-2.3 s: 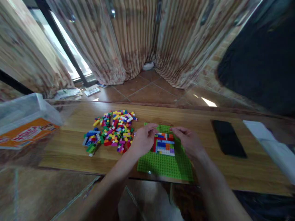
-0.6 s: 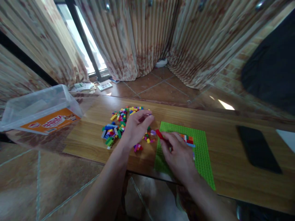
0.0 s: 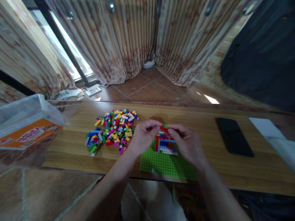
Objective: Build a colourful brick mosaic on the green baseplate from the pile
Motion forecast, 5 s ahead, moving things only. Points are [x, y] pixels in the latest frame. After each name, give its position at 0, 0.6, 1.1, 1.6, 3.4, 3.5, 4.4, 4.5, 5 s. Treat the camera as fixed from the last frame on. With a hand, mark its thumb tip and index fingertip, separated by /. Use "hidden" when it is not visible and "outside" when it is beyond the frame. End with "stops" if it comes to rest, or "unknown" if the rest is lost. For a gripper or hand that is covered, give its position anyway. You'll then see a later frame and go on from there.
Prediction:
left hand: [160, 128]/[163, 127] [152, 132]/[158, 126] [156, 131]/[161, 130] [155, 132]/[161, 131] [117, 119]/[120, 116] [115, 122]/[119, 119] [127, 125]/[130, 119] [121, 125]/[123, 120] [101, 134]/[100, 131]
right hand: [169, 130]/[165, 128] [167, 132]/[160, 132] [167, 134]/[160, 134] [167, 133]/[161, 133] [161, 156]/[158, 131] [163, 155]/[158, 132] [159, 148]/[157, 132] [160, 144]/[159, 129] [163, 139]/[162, 130]

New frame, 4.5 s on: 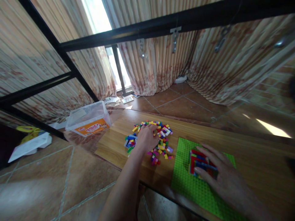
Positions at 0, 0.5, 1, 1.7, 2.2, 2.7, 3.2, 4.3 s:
long light blue brick: hidden hidden hidden [190, 147] [204, 153] [201, 153] [205, 154] [203, 153]
left hand: [156, 135]/[158, 130] [137, 138]/[136, 136] [135, 139]/[138, 133] [180, 146]/[186, 144] [193, 151]/[201, 151] [191, 147]/[195, 147] [191, 148]/[194, 146] [193, 148]/[197, 152]
right hand: [197, 167]/[196, 150] [203, 162]/[200, 151] [204, 159]/[200, 151] [221, 152]/[215, 146] [206, 155]/[200, 154] [206, 155]/[200, 156] [217, 153]/[209, 151] [205, 152]/[201, 153]

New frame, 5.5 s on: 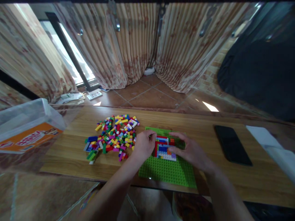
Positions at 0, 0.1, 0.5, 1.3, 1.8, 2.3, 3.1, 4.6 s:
green baseplate with brick mosaic: [167, 157] [167, 157] [168, 158] [170, 146] [166, 145] [162, 145] stops
small red brick: hidden hidden hidden hidden hidden hidden [127, 152] [170, 139]
left hand: [154, 135]/[158, 139] [155, 135]/[158, 138] [156, 135]/[160, 140] [133, 123]/[136, 123] [127, 124]/[132, 122] [126, 123]/[130, 123] [129, 124]/[134, 124] [139, 129]/[144, 129]
right hand: [168, 147]/[168, 135] [168, 154]/[167, 136] [170, 149]/[168, 137] [169, 143]/[185, 130] [168, 149]/[174, 132] [165, 141]/[168, 135] [129, 154]/[125, 154] [172, 140]/[169, 139]

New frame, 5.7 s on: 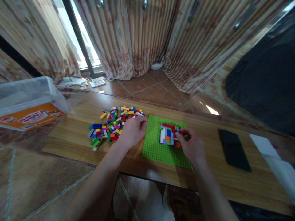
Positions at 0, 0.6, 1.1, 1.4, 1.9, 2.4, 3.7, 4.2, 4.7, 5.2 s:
small lilac brick: [142, 134] [142, 134] [142, 133] [149, 130] [162, 134] [163, 136] [147, 123] [149, 121] [149, 124] [148, 124]
small pink-lilac brick: hidden hidden hidden hidden [165, 134] [164, 136] [192, 125] [187, 127] [181, 125] [168, 127]
left hand: [146, 123]/[150, 125] [141, 129]/[145, 130] [139, 134]/[144, 137] [149, 131]/[153, 132] [165, 138]/[167, 134] [167, 138]/[163, 138] [147, 126]/[149, 126] [148, 126]/[150, 128] [150, 128]/[151, 130] [149, 129]/[152, 128]
right hand: [176, 132]/[178, 132] [177, 132]/[178, 132] [180, 130]/[179, 130] [181, 130]/[177, 130] [164, 137]/[161, 135] [163, 137]/[161, 138] [193, 126]/[191, 125] [186, 128]/[182, 124] [180, 127]/[177, 125] [170, 127]/[168, 126]

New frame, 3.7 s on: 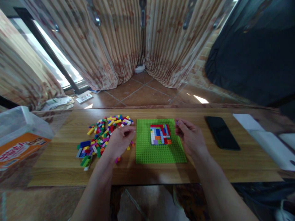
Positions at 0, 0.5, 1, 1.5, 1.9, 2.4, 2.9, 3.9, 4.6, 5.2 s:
small lilac brick: [134, 130] [135, 127] [135, 130] [133, 131] [132, 131] [143, 133] [133, 127] [136, 128] stops
small pink-lilac brick: [177, 121] [173, 123] [167, 124] [157, 127] [159, 127] [160, 126] hidden hidden hidden hidden
white brick: [127, 122] [127, 122] [127, 122] [127, 122] [127, 122] [127, 122] [127, 122] [128, 123] [156, 130] [158, 133]
purple brick: hidden hidden hidden hidden hidden hidden hidden [126, 124] [153, 132] [154, 133]
left hand: [135, 132]/[138, 132] [135, 132]/[139, 133] [139, 134]/[140, 134] [138, 134]/[141, 133] [137, 134]/[140, 133] [143, 135]/[147, 134] [136, 131]/[139, 132] [127, 125]/[127, 122] [156, 136]/[157, 139] [160, 136]/[160, 137]
right hand: [177, 122]/[176, 121] [171, 125]/[168, 121] [165, 126]/[164, 124] [158, 127]/[156, 127] [158, 126]/[158, 125] [159, 126]/[159, 123] [169, 124]/[169, 124] [170, 125]/[169, 125] [157, 132]/[155, 132] [158, 131]/[157, 133]

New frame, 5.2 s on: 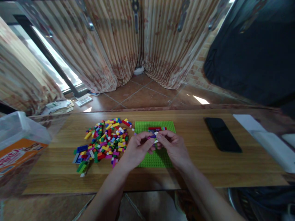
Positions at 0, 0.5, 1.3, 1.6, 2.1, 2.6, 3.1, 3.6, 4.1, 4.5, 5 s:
white brick: [156, 136] [153, 136] [164, 130] [162, 130] [153, 131] stops
purple brick: [152, 137] [150, 136] [126, 133] hidden hidden hidden hidden hidden hidden hidden hidden
left hand: [158, 140]/[158, 141] [153, 133]/[152, 138] [125, 134]/[130, 132] [129, 132]/[133, 130] [147, 139]/[150, 133] [149, 140]/[151, 131] [149, 140]/[150, 131] [150, 141]/[151, 132] [150, 141]/[149, 131] [151, 142]/[152, 136] [121, 134]/[124, 135]
right hand: [155, 135]/[155, 137] [153, 134]/[153, 137] [167, 130]/[165, 131] [167, 131]/[162, 128] [158, 131]/[154, 128] [156, 130]/[153, 127] [156, 130]/[153, 125] [155, 128]/[152, 128] stops

